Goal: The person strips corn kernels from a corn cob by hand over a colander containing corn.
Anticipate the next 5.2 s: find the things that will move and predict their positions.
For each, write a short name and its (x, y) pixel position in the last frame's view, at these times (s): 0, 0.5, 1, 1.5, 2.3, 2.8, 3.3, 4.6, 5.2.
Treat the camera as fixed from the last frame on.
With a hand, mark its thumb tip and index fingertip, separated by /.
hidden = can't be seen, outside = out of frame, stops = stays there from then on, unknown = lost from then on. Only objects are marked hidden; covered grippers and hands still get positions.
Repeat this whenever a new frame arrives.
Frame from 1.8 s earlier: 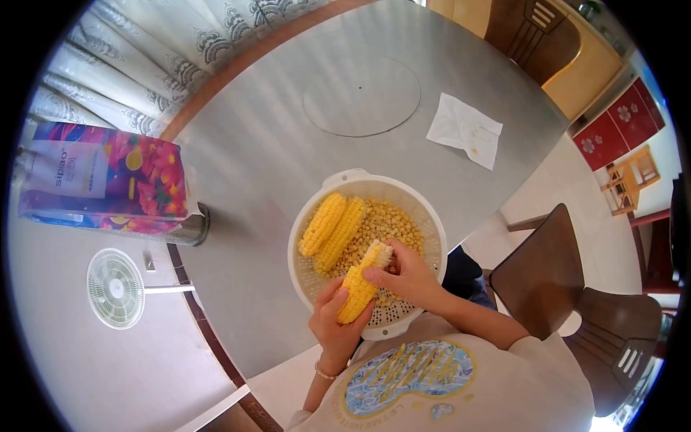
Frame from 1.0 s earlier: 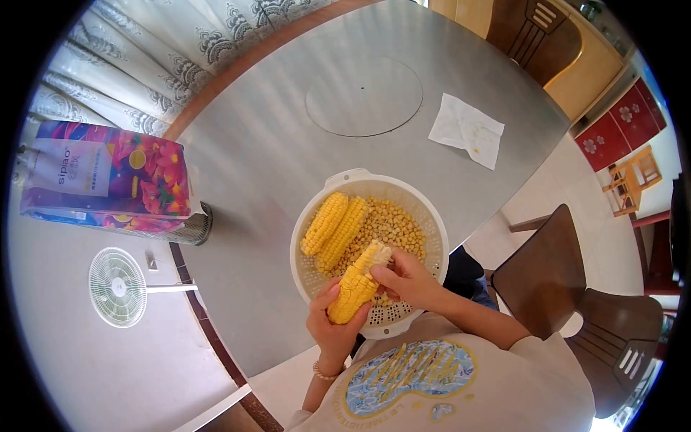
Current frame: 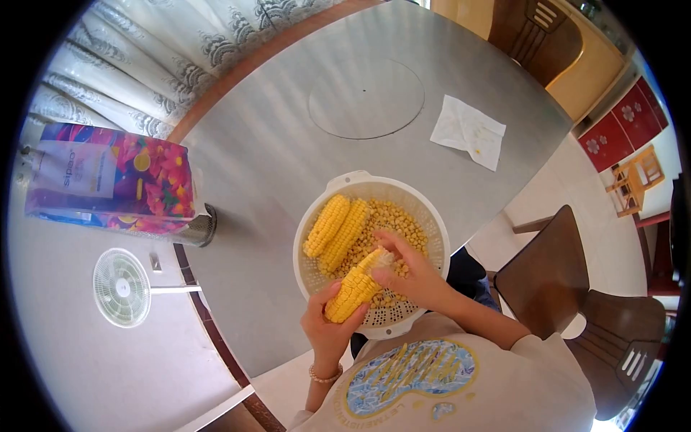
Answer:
partly stripped yellow corn cob: (358, 286) (354, 295) (348, 298) (348, 291) (365, 288) stops
left hand: (364, 305)/(335, 286) (355, 311)/(340, 286) (351, 314)/(334, 289) (343, 301)/(330, 286) (383, 311)/(353, 282) (384, 301)/(357, 273) (377, 300)/(352, 273) stops
right hand: (376, 269)/(377, 238) (374, 288)/(369, 274) (378, 272)/(371, 262) (386, 266)/(384, 253) (383, 259)/(370, 258) (389, 259)/(374, 262) (385, 260)/(372, 262) (380, 268)/(369, 260) (373, 270)/(371, 265)

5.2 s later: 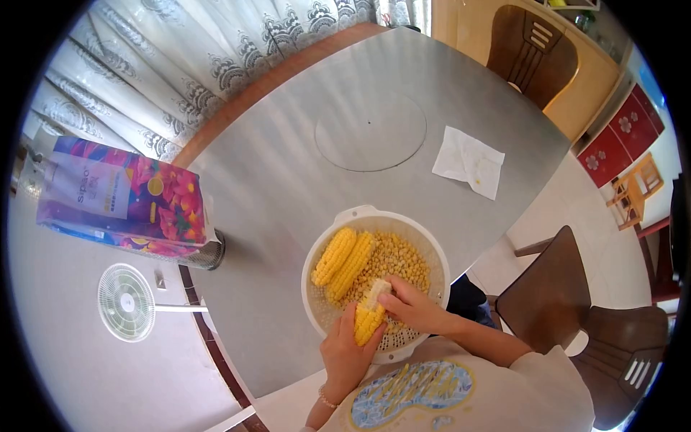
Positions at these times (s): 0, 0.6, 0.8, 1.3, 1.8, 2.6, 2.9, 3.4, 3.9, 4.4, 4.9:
partly stripped yellow corn cob: (370, 312) (368, 312) (361, 313) (361, 327) (373, 327) (377, 325) (365, 323) (364, 319) (360, 323) (356, 312) (353, 316)
left hand: (382, 326)/(354, 303) (383, 326)/(353, 304) (375, 326)/(345, 303) (372, 343)/(359, 320) (383, 340)/(364, 313) (389, 339)/(376, 320) (378, 338)/(368, 322) (379, 335)/(367, 315) (373, 336)/(351, 311) (366, 327)/(347, 311) (333, 314)/(359, 311)
right hand: (377, 298)/(376, 294) (380, 292)/(374, 294) (380, 294)/(372, 292) (377, 325)/(370, 309) (374, 304)/(381, 302) (380, 304)/(390, 303) (376, 321)/(369, 310) (378, 311)/(372, 302) (374, 315)/(372, 307) (384, 286)/(379, 280) (380, 301)/(379, 299)

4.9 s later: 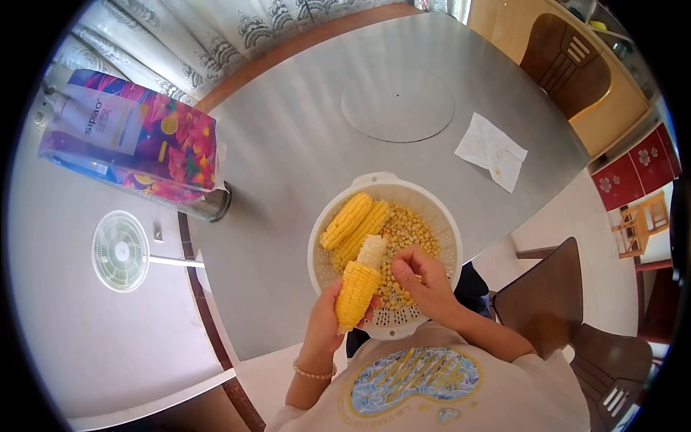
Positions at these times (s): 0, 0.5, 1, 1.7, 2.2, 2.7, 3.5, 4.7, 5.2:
partly stripped yellow corn cob: (360, 284) (370, 274) (362, 273) (360, 272) (359, 274) stops
left hand: (339, 279)/(367, 280) (342, 286)/(350, 260) (327, 253)/(358, 248) (328, 252)/(356, 253) (335, 256)/(347, 251) (328, 256)/(348, 253) (325, 252)/(351, 255) (334, 254)/(341, 252) (337, 255)/(345, 250)
right hand: (392, 271)/(390, 269) (395, 265)/(394, 255) (383, 279)/(363, 269) (381, 288)/(363, 259) (381, 285)/(365, 265) (374, 282)/(361, 264) (372, 295)/(363, 271) (376, 300)/(375, 277) (383, 291)/(382, 278)

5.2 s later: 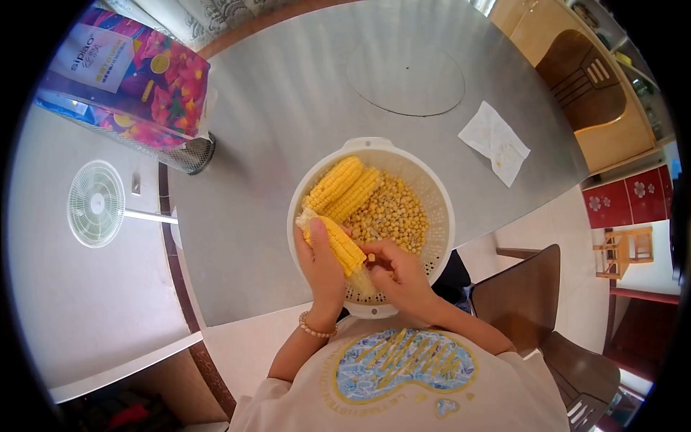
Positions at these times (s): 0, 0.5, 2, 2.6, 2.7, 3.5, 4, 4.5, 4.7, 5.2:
partly stripped yellow corn cob: (340, 249) (343, 252) (345, 247) (340, 250) (339, 250) (350, 241) (346, 242) (343, 245) (348, 243) (356, 224)
left hand: (323, 220)/(332, 217) (318, 220)/(330, 220) (317, 220)/(338, 224) (307, 221)/(336, 226) (303, 222)/(332, 224) (343, 225)/(338, 212) (330, 221)/(331, 210) (317, 224)/(340, 219) (317, 221)/(348, 213) (343, 222)/(350, 210)
right hand: (368, 267)/(367, 252) (370, 269)/(366, 252) (365, 268)/(367, 248) (374, 257)/(365, 255) (374, 252)/(362, 254) (357, 273)/(368, 241) (373, 259)/(370, 242) (378, 251)/(377, 233) (369, 255)/(367, 245) (378, 241)/(374, 221)

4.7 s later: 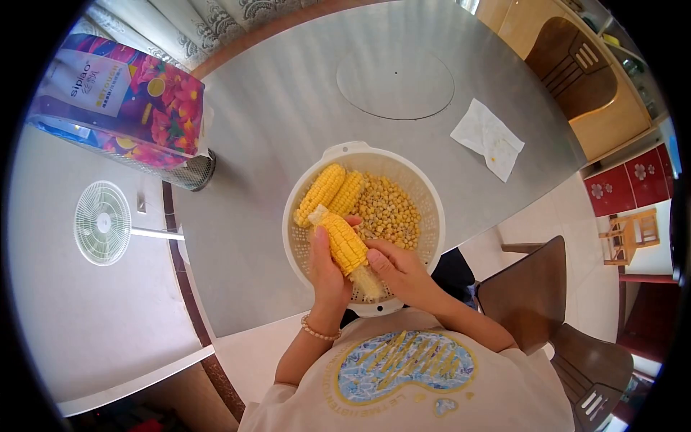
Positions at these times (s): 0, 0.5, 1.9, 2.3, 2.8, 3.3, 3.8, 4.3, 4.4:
partly stripped yellow corn cob: (345, 248) (352, 229) (344, 233) stops
left hand: (314, 229)/(344, 220) (339, 228)/(346, 216) (334, 228)/(341, 216) (339, 229)/(344, 216) (340, 230)/(341, 218) (340, 229)/(342, 214) (335, 229)/(343, 217) (326, 228)/(344, 215) (329, 230)/(346, 215)
right hand: (367, 258)/(365, 249) (374, 244)/(370, 225) (378, 248)/(374, 224) (373, 250)/(366, 231) (376, 249)/(368, 228) (379, 251)/(367, 227) (375, 249)/(369, 234) (374, 250)/(369, 232) (369, 254)/(366, 234)

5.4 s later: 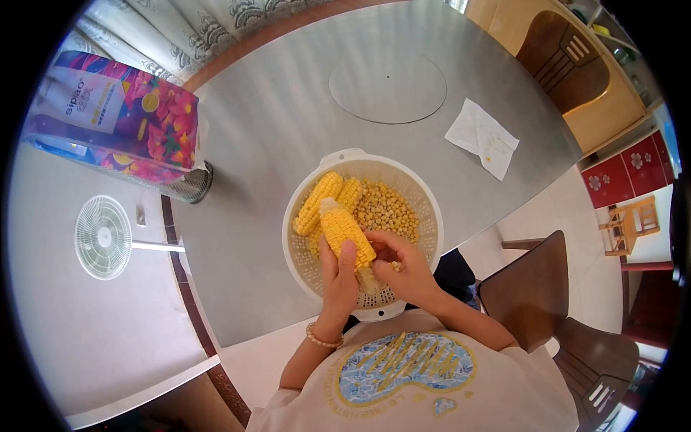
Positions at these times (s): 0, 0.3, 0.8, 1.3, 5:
left hand: (347, 241)/(348, 224) (344, 241)/(344, 224) (365, 246)/(345, 225) (336, 238)/(342, 223) unknown

